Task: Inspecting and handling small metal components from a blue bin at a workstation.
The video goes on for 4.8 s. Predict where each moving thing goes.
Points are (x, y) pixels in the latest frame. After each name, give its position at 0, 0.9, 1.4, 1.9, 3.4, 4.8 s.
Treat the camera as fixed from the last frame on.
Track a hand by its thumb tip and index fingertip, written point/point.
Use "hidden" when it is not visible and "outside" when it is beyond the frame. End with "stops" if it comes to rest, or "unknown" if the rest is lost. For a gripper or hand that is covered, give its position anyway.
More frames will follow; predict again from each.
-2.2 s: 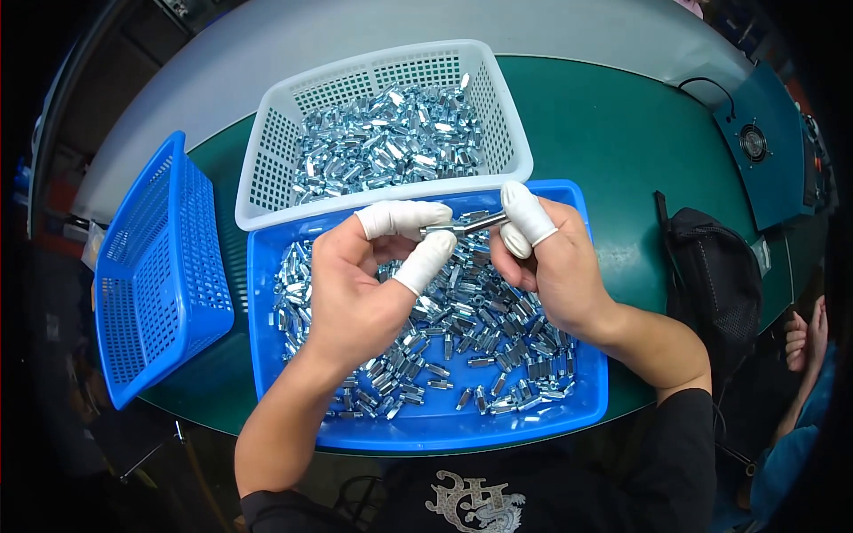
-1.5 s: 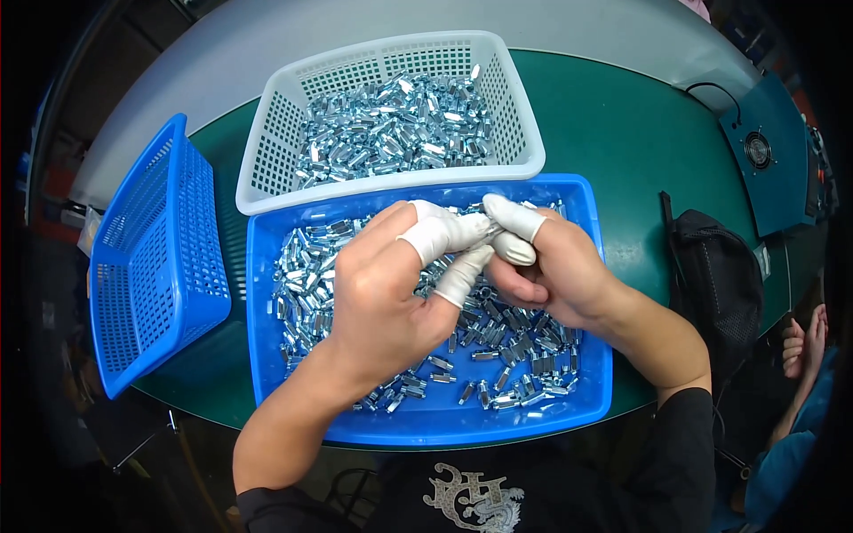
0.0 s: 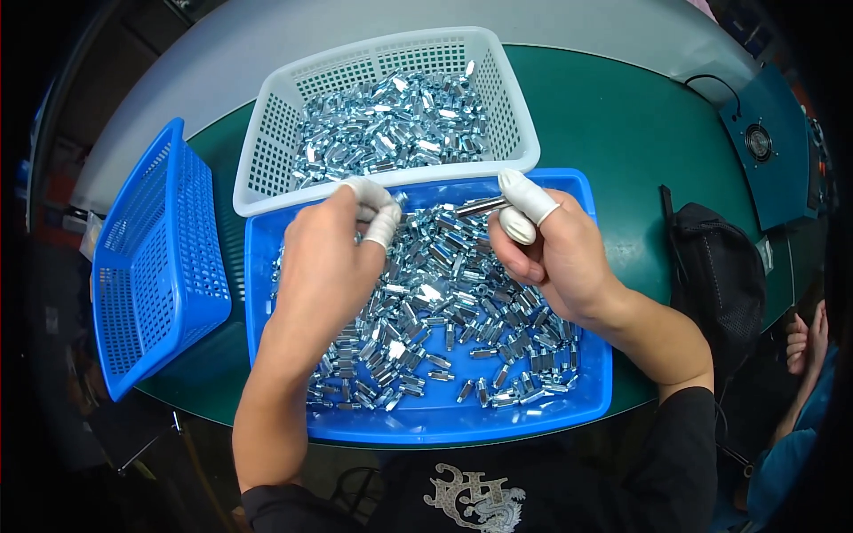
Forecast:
steel gauge pin: (482, 207) (482, 221) (486, 225) (489, 196) (479, 205) (486, 204)
silver hex standoff: (399, 200) (460, 231) (465, 237) hidden hidden hidden
left hand: (395, 222)/(386, 217) (460, 245)/(466, 216) (457, 246)/(463, 220) (392, 199)/(377, 172) (438, 226)/(439, 207) (420, 231)/(425, 198)
right hand: (511, 173)/(513, 238) (495, 189)/(506, 268) (489, 196)/(511, 259) (518, 169)/(521, 231) (515, 172)/(502, 234) (516, 172)/(514, 231)

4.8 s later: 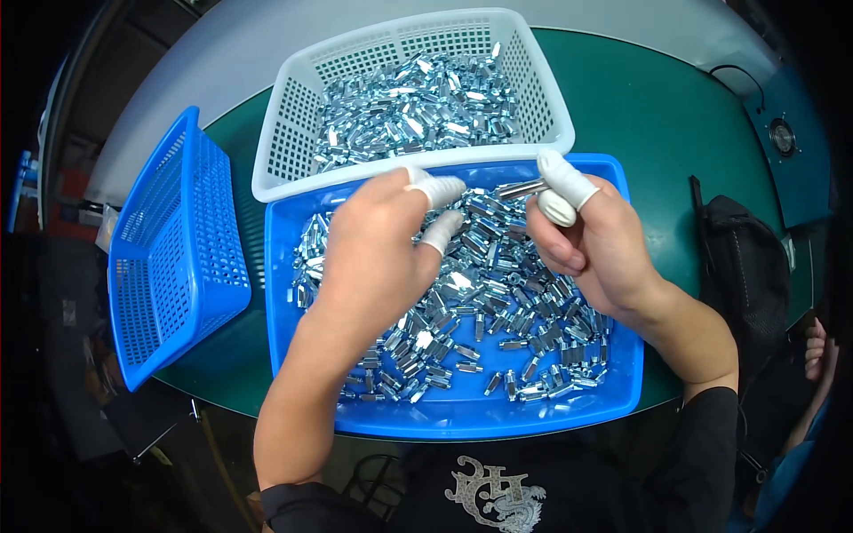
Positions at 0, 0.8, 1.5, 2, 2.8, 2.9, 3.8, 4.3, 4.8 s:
steel gauge pin: (522, 189) (527, 192) (518, 217) (522, 209) (535, 177) (529, 179) (524, 198) (515, 202) (519, 192)
silver hex standoff: hidden (475, 193) (491, 226) (498, 215) hidden hidden hidden hidden hidden
silver hex standoff: hidden hidden hidden hidden hidden (473, 213) (495, 212) (490, 210) (473, 206)
left hand: (452, 216)/(458, 182) (472, 217)/(465, 172) (496, 239)/(497, 211) (496, 221)/(488, 220) (455, 247)/(466, 228) (463, 231)/(466, 209) (485, 230)/(489, 210) (482, 227)/(490, 206) (500, 229)/(468, 180)
right hand: (553, 157)/(551, 218) (558, 157)/(539, 214) (538, 182)/(535, 262) (542, 171)/(540, 252) (572, 140)/(561, 218) (568, 142)/(555, 216) (552, 157)/(548, 231) (540, 168)/(549, 249) (552, 157)/(548, 233)

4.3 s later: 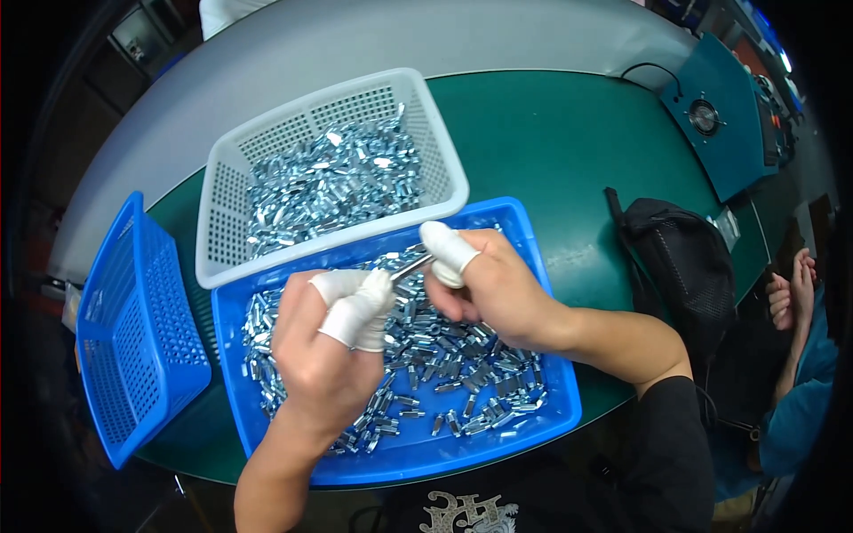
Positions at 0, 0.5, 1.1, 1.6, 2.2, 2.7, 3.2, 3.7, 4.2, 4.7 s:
steel gauge pin: (412, 266) (414, 257) (415, 268) (416, 279) (433, 238) (428, 248) (415, 257) (403, 270) (398, 272) (422, 227)
left hand: (385, 295)/(384, 279) (399, 295)/(365, 256) (393, 294)/(388, 262) (397, 295)/(399, 306) (387, 286)/(373, 282) (397, 302)/(400, 268) (363, 281)/(365, 244) (370, 297)/(362, 272) (379, 290)/(381, 274) (333, 236)/(316, 208)
right hand: (430, 230)/(452, 301) (439, 219)/(447, 288) (439, 224)/(458, 312) (434, 242)/(450, 314) (468, 201)/(454, 270) (463, 211)/(448, 277) (451, 223)/(441, 289) (432, 240)/(441, 310) (419, 243)/(435, 311) (451, 200)/(453, 263)

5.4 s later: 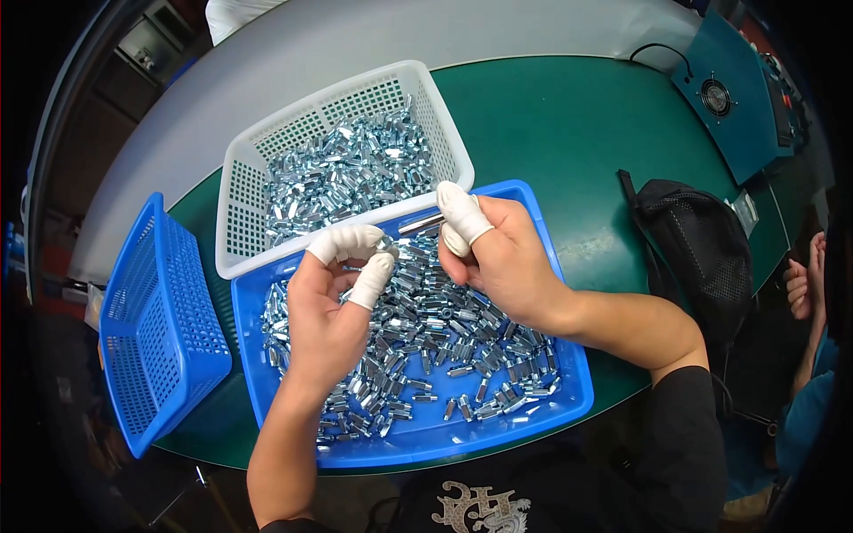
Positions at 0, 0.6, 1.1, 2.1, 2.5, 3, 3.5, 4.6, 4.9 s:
steel gauge pin: (422, 224) (414, 253) (428, 257) (426, 229) (431, 223) (421, 239) (423, 237) (418, 262) (426, 222)
silver hex standoff: (385, 247) (388, 268) (416, 267) (373, 245) hidden hidden hidden hidden hidden
silver hex standoff: hidden hidden hidden hidden hidden hidden (397, 252) (398, 274) (382, 245)
left hand: (389, 266)/(383, 245) (397, 278)/(381, 268) (422, 275)/(415, 260) (386, 249)/(374, 231) (375, 255)/(369, 240) (393, 266)/(378, 259) (401, 269)/(392, 253) (408, 272)/(388, 268) (366, 250)/(366, 245)
right hand: (446, 192)/(452, 259) (433, 218)/(449, 289) (434, 222)/(448, 289) (444, 205)/(434, 257) (454, 190)/(455, 245) (442, 202)/(460, 266) (450, 199)/(454, 262) (427, 227)/(445, 291) (446, 195)/(458, 264)

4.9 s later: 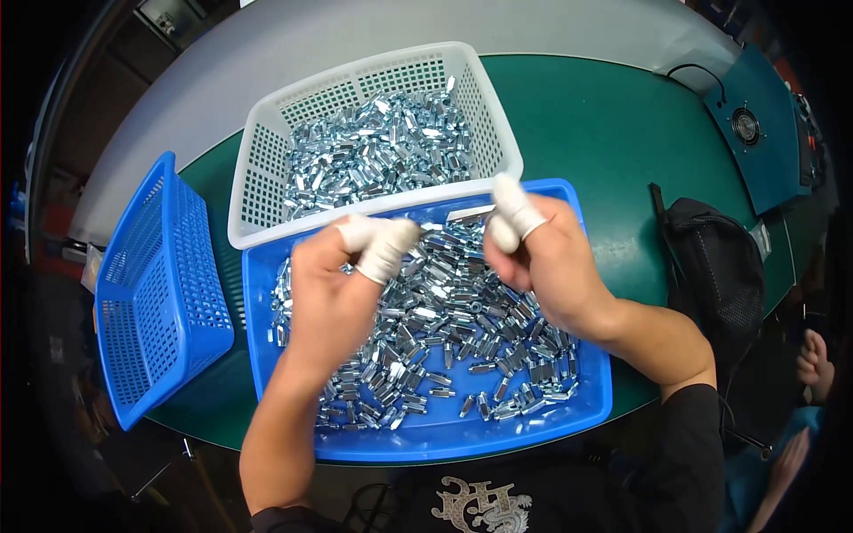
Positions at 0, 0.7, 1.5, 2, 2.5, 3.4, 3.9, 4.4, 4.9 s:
steel gauge pin: (473, 212) (477, 215) (468, 228) (453, 241) (452, 259) (478, 259) (481, 224) (470, 233) (468, 237)
silver hex standoff: hidden (430, 242) (428, 240) (415, 255) (435, 269) (459, 272) hidden hidden hidden
silver hex standoff: hidden hidden hidden hidden hidden hidden hidden (412, 242) (427, 254)
left hand: (404, 234)/(403, 228) (425, 254)/(422, 241) (422, 265)/(415, 239) (425, 267)/(416, 250) (441, 278)/(434, 265) (459, 278)/(447, 264) (361, 237)/(362, 224) (402, 257)/(402, 231) (430, 270)/(425, 239)
right hand: (499, 186)/(501, 259) (511, 175)/(501, 245) (493, 206)/(487, 267) (479, 212)/(487, 278) (459, 232)/(477, 298) (473, 227)/(477, 276) (500, 189)/(512, 254) (491, 195)/(497, 259) (501, 204)/(492, 266)

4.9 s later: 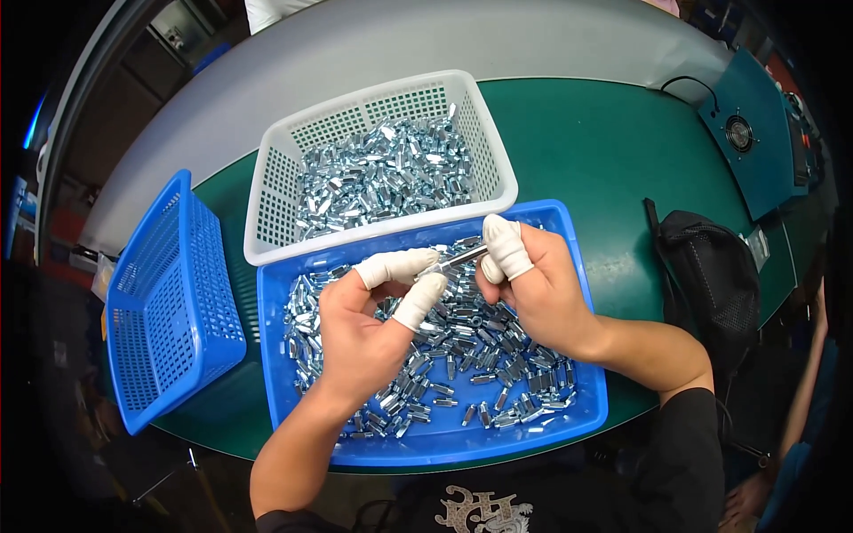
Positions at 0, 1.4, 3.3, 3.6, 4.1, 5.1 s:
steel gauge pin: (467, 255) (474, 239) (465, 281) (473, 264) (472, 270) (465, 253)
left hand: (432, 285)/(428, 258) (401, 278)/(395, 250) (456, 300)/(447, 284) (446, 280)/(428, 256) (449, 293)/(443, 274) (393, 294)/(382, 279)
right hand: (495, 224)/(488, 281) (500, 205)/(490, 259) (469, 252)/(488, 314) (485, 229)/(493, 294) (470, 238)/(495, 299) (489, 214)/(491, 276)

